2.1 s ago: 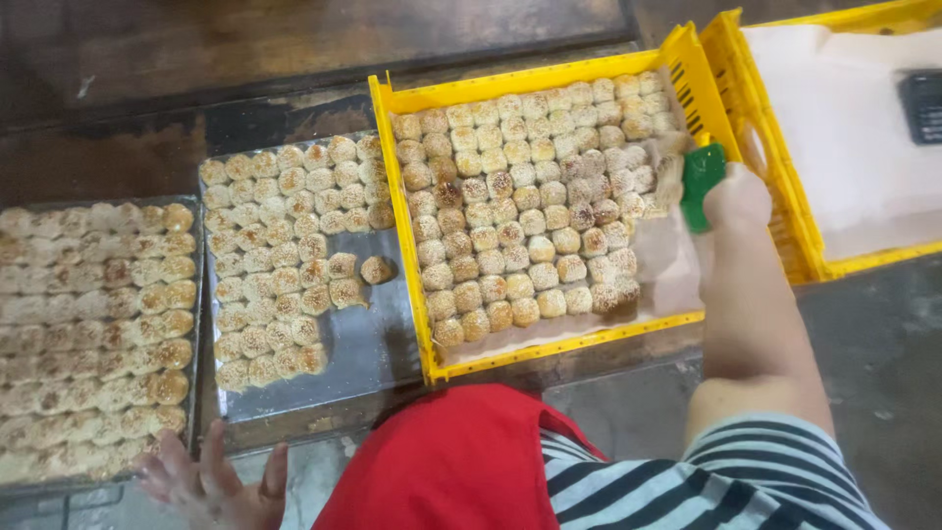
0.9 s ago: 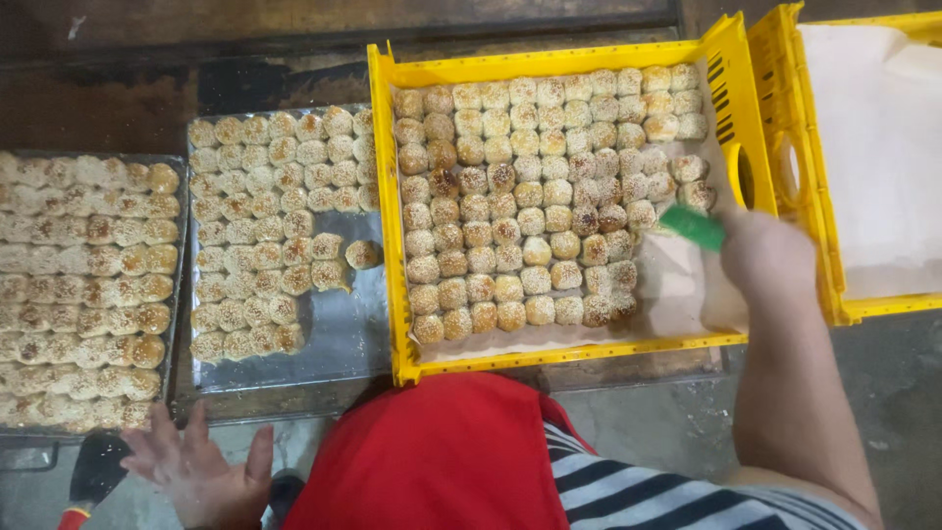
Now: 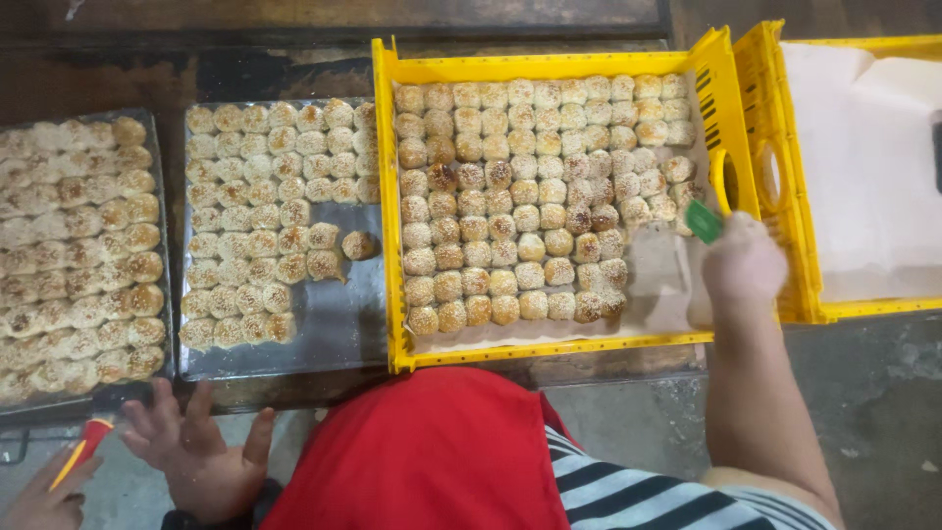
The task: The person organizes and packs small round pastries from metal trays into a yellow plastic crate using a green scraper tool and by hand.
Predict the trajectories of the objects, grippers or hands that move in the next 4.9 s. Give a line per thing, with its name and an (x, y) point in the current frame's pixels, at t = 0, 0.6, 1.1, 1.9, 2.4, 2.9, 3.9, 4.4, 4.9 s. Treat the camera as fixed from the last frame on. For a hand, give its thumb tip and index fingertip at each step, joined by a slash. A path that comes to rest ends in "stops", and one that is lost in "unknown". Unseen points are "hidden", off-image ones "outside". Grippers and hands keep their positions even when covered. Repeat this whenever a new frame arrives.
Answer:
green plastic scraper: (704, 222) (715, 215) (691, 194) (486, 204) (553, 178) (576, 167) (666, 145) (712, 162) (693, 169)
left hand: (270, 413)/(205, 379) (266, 419)/(197, 387) (265, 425)/(195, 395) (271, 425)/(205, 395) (269, 425)/(203, 395) (271, 432)/(202, 399) (273, 435)/(204, 404) stops
right hand: (726, 231)/(730, 227) (735, 221)/(751, 217) (714, 199)/(716, 203) (490, 218)/(493, 213) (561, 200)/(569, 178) (578, 195)/(592, 170) (667, 172)/(678, 155) (719, 177)/(733, 162) (701, 185)/(716, 168)

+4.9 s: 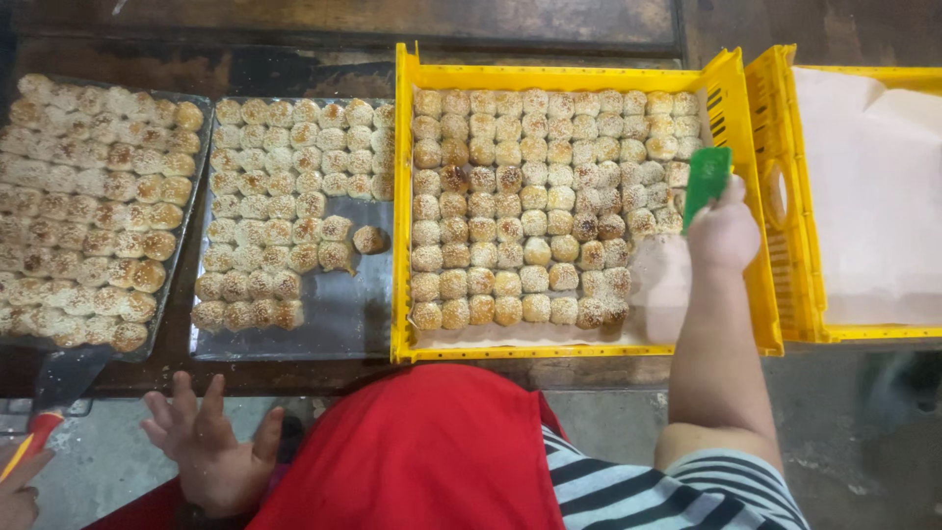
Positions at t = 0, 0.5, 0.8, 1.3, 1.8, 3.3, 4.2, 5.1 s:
green plastic scraper: (706, 183) (669, 185) (716, 188) (708, 267) (717, 243) (322, 273) (335, 265) (309, 259)
round sesame pastry: (368, 238) (368, 238) (368, 238) (368, 238) (368, 238) (368, 238) (368, 238) (327, 236)
left hand: (278, 414)/(217, 377) (274, 414)/(211, 382) (272, 413)/(208, 380) (270, 404)/(209, 364) (261, 416)/(195, 382) (243, 351)/(235, 284) (241, 340)/(240, 276) (223, 355)/(208, 287)
right hand: (714, 198)/(729, 183) (686, 194)/(691, 188) (715, 211)/(730, 198) (724, 258)/(730, 259) (735, 238)/(736, 241) (329, 302)/(345, 270) (332, 281)/(355, 253) (318, 269)/(326, 241)

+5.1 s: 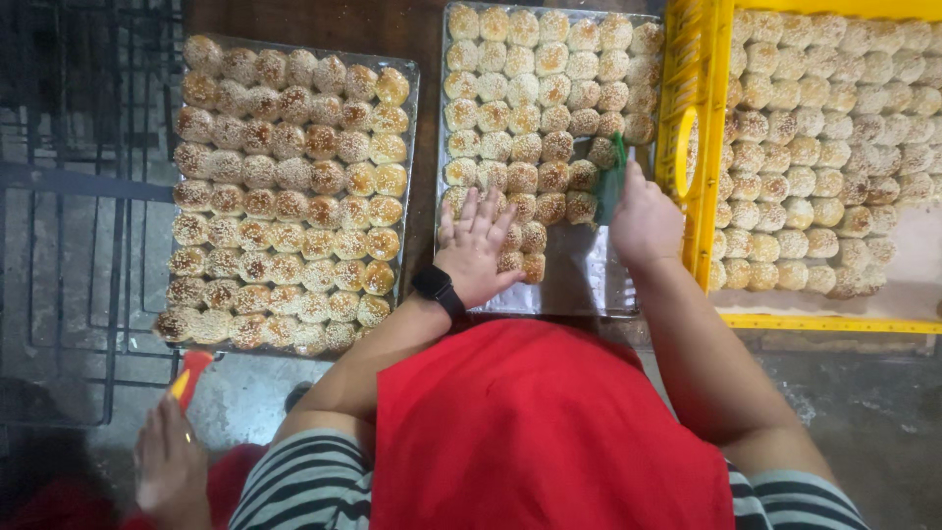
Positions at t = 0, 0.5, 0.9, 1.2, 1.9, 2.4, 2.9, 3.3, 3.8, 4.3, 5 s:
green plastic scraper: (612, 180) (630, 172) (603, 282) (593, 277) (546, 264) (552, 283) (480, 295) (521, 307) (555, 303) (581, 306) (600, 320)
cluster of sesame pastries: (500, 250) (500, 250) (500, 250) (500, 250) (500, 250) (503, 248) (494, 250) (513, 257) (538, 262) (557, 268) (570, 289)
left hand: (523, 277)/(509, 204) (512, 281)/(496, 201) (475, 288)/(467, 205) (471, 286)/(459, 214) (456, 278)/(444, 219) (451, 280)/(446, 212) (447, 280)/(452, 219) (471, 299)/(464, 233) (494, 319)/(485, 278) (506, 273)/(506, 263) (523, 233)/(519, 208)
right hand: (629, 193)/(635, 160) (641, 207)/(643, 177) (627, 297)/(639, 275) (615, 289)/(625, 268) (565, 277)/(574, 258) (583, 291)/(582, 275) (510, 296)/(504, 286) (551, 311)/(543, 305) (577, 308)/(572, 296) (590, 302)/(581, 286) (606, 319)/(594, 301)

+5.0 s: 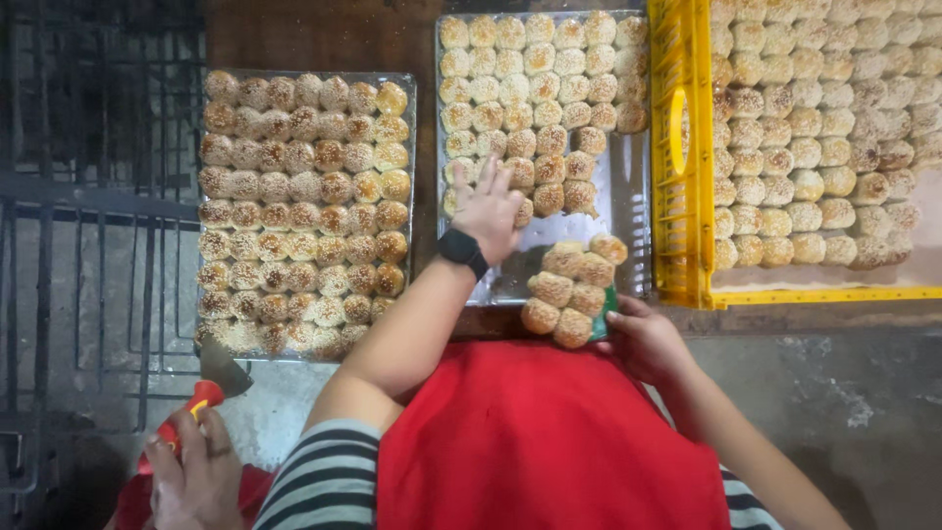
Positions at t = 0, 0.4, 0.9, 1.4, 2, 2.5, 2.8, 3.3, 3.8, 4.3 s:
green plastic scraper: (601, 312) (616, 296) (692, 299) outside outside outside outside (804, 198) (793, 205) (793, 205)
cluster of sesame pastries: (573, 290) (584, 272) (615, 269) (856, 252) outside (917, 207) (917, 207) (917, 207) (917, 207) (921, 191)
left hand: (517, 234)/(511, 211) (523, 229)/(528, 204) (585, 190)/(615, 202) (908, 178)/(910, 151) outside (885, 152)/(913, 123) (783, 201)/(786, 162) (754, 237)/(757, 175) (762, 265)/(789, 199) (773, 263)/(796, 195)
right hand: (610, 313)/(597, 298) (626, 296)/(613, 277) (691, 293)/(667, 277) outside/(930, 260) outside outside outside (796, 211)/(787, 197) (927, 217)/outside (940, 245)/outside

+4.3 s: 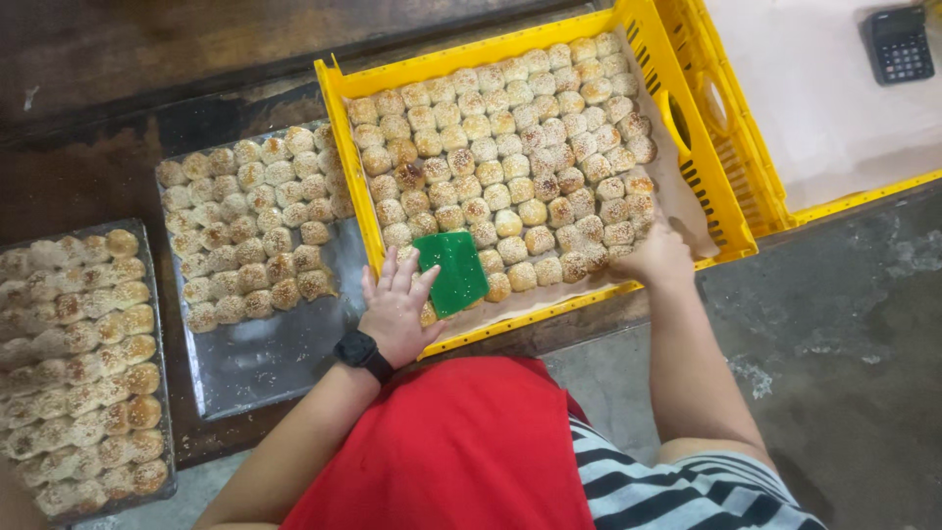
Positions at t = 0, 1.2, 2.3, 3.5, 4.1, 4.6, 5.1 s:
round sesame pastry: hidden hidden (655, 230) (669, 235) (691, 204) (662, 208) (662, 208)
right hand: (613, 266)/(664, 221) (622, 264)/(624, 253) (643, 255)/(684, 237) (658, 250)/(696, 228) (667, 238)/(702, 197) (702, 226)/(712, 196) (664, 226)/(669, 223)

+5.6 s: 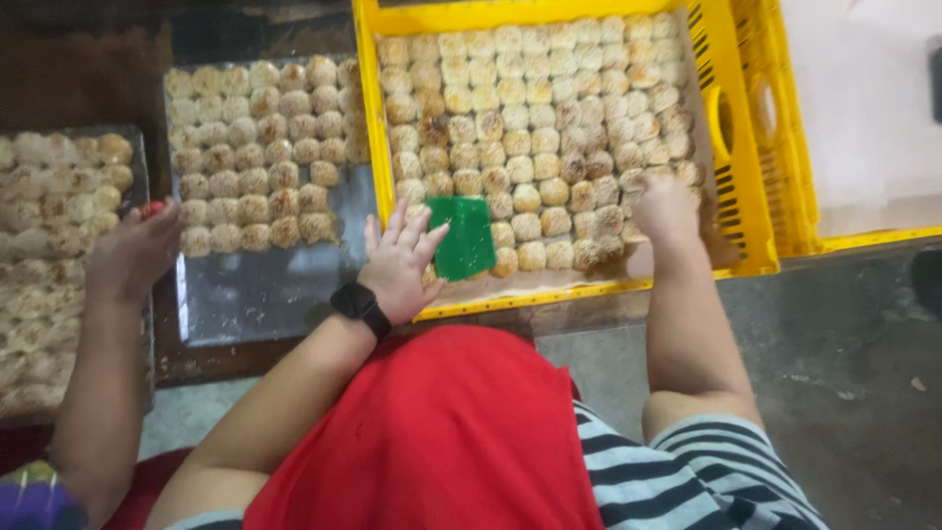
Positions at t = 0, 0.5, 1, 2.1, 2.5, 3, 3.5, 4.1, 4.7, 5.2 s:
green plastic scraper: (461, 237) (449, 236) (453, 239) (569, 274) (661, 219) (656, 227) (651, 212) (649, 214) (647, 188) (724, 170)
left hand: (442, 284)/(442, 227) (436, 283)/(432, 242) (432, 279)/(428, 230) (451, 241)/(449, 223) (445, 276)/(444, 234) stops
right hand: (648, 196)/(641, 173) (457, 244)/(491, 195) (471, 242)/(476, 221) (601, 273)/(589, 267) (696, 230)/(683, 221) (693, 223)/(674, 223) (686, 202)/(672, 204) (684, 210)/(673, 205) (680, 181)/(661, 172) (746, 180)/(750, 182)

